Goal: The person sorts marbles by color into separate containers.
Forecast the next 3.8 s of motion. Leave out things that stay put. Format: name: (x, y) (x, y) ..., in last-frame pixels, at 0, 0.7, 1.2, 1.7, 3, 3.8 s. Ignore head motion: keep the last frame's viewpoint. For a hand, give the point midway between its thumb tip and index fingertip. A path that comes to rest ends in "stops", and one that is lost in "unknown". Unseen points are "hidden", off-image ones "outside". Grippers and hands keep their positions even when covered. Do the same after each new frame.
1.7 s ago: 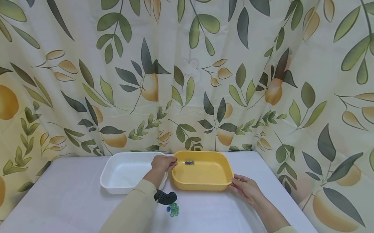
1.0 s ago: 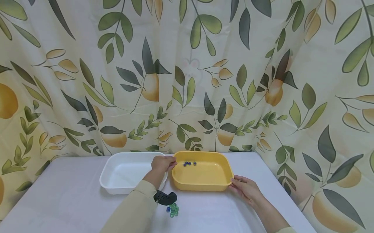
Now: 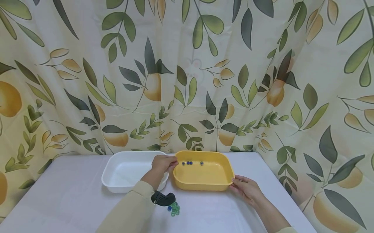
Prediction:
left hand: (183, 159) (183, 162) (180, 168) (169, 186) (175, 204) (177, 208)

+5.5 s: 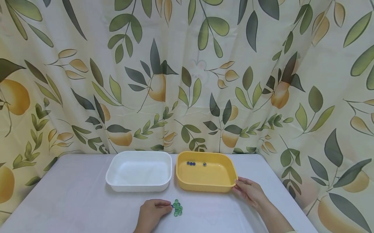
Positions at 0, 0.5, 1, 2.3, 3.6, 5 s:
blue glass marble: (172, 206) (173, 201) (176, 194) (186, 175) (193, 166) (204, 166)
left hand: (179, 205) (179, 201) (182, 193) (192, 175) (197, 166) (194, 163)

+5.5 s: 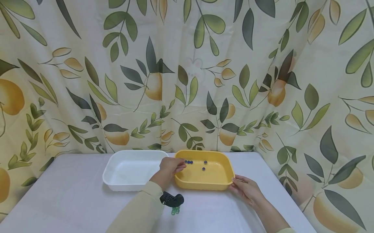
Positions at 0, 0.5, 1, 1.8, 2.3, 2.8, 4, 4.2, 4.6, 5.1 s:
left hand: (189, 160) (184, 157) (180, 155) (171, 154) (160, 153) (145, 155) (110, 161) (108, 163) (108, 166) (112, 168)

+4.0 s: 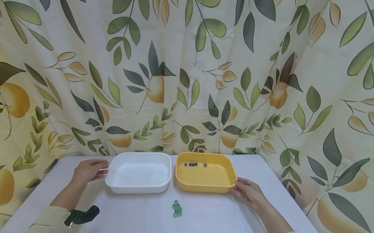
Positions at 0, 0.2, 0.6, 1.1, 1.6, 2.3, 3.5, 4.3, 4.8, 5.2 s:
left hand: (112, 163) (110, 165) (110, 168) (114, 170) stops
right hand: (242, 180) (242, 180) (242, 180) (242, 180) (242, 180) (242, 182) (208, 198) (193, 201) (189, 203) (187, 205)

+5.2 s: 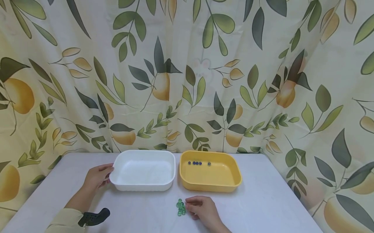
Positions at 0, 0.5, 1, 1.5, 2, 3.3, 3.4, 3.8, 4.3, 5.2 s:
green glass marble: (185, 205) (184, 204) (184, 204) (185, 203) (185, 203) (188, 201) (188, 201) (186, 198) (180, 191) (170, 179)
right hand: (191, 204) (190, 205) (189, 205) (190, 204) (192, 204) (194, 200) (194, 200) (192, 197) (186, 188) (177, 176)

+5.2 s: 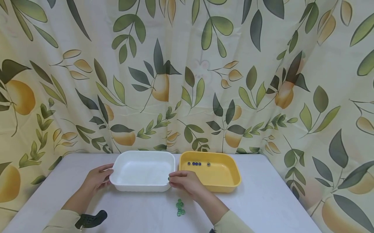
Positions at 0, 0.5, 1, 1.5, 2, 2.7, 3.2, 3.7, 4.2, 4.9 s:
green glass marble: (169, 179) (164, 174) (160, 171) (156, 168) (155, 166) (125, 175) stops
right hand: (176, 176) (171, 173) (167, 170) (164, 166) (162, 164) (164, 162) (165, 163) (171, 168) (177, 175) (190, 191)

